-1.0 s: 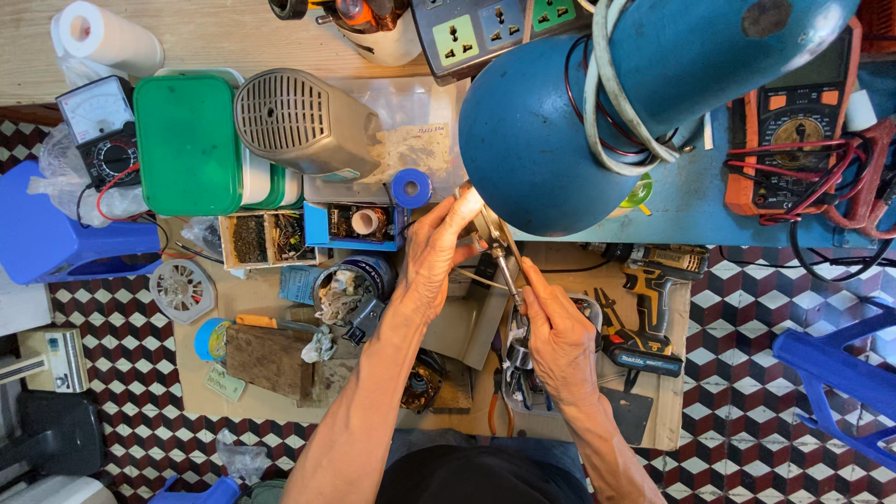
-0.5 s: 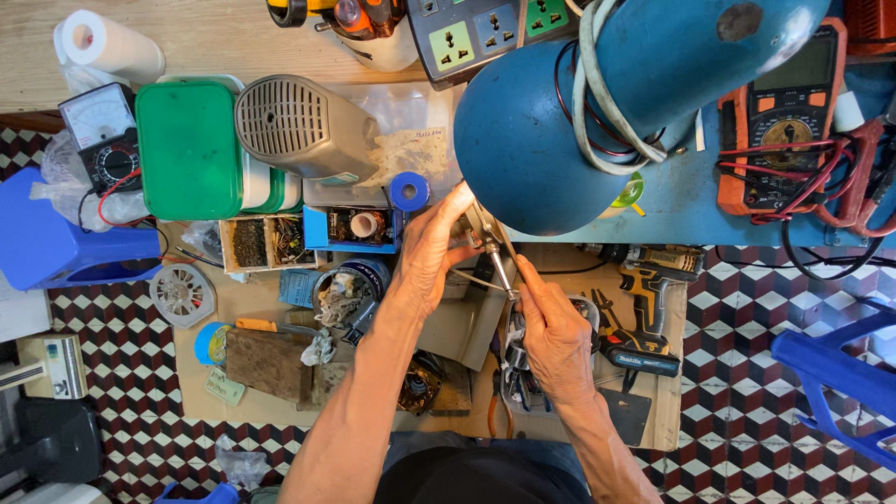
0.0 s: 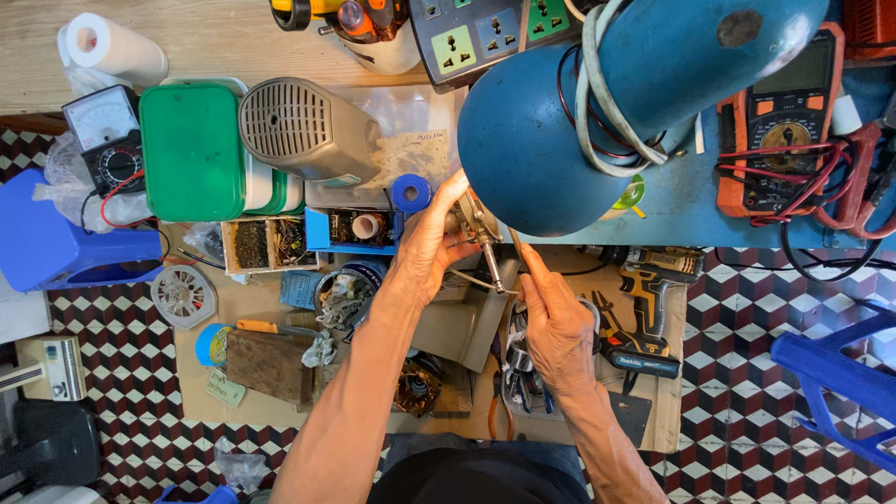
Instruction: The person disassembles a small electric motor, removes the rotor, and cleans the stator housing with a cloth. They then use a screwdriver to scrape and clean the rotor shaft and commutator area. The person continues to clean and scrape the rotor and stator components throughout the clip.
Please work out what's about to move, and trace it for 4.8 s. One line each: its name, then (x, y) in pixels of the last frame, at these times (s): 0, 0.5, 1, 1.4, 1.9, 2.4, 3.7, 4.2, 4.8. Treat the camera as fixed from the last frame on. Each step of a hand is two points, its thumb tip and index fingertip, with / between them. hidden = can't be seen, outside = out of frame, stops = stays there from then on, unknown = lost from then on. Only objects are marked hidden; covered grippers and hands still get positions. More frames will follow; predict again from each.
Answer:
left hand: (458, 179)/(478, 196) (459, 175)/(477, 187) (460, 172)/(480, 190) (464, 171)/(483, 184) (469, 203)/(488, 220) (442, 183)/(468, 194) (450, 171)/(473, 193) (452, 166)/(472, 190) (457, 166)/(474, 192)
right hand: (525, 281)/(525, 243) (522, 285)/(523, 248) (521, 287)/(519, 251) (518, 274)/(514, 234) (534, 306)/(536, 270) (538, 292)/(538, 256) (510, 284)/(510, 247) (511, 285)/(509, 251) (507, 276)/(505, 241)

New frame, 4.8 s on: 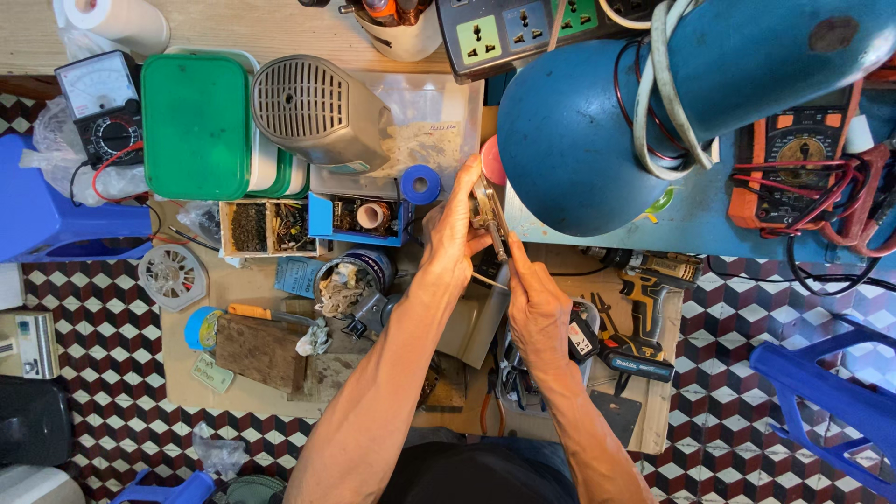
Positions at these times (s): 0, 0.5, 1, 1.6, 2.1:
left hand: (472, 161)/(484, 189) (467, 178)/(482, 192) (470, 190)/(478, 187) (479, 213)/(483, 193) (477, 225)/(474, 194)
right hand: (514, 275)/(515, 240) (522, 289)/(520, 252) (523, 291)/(520, 251) (526, 279)/(523, 246) (533, 288)/(534, 256)

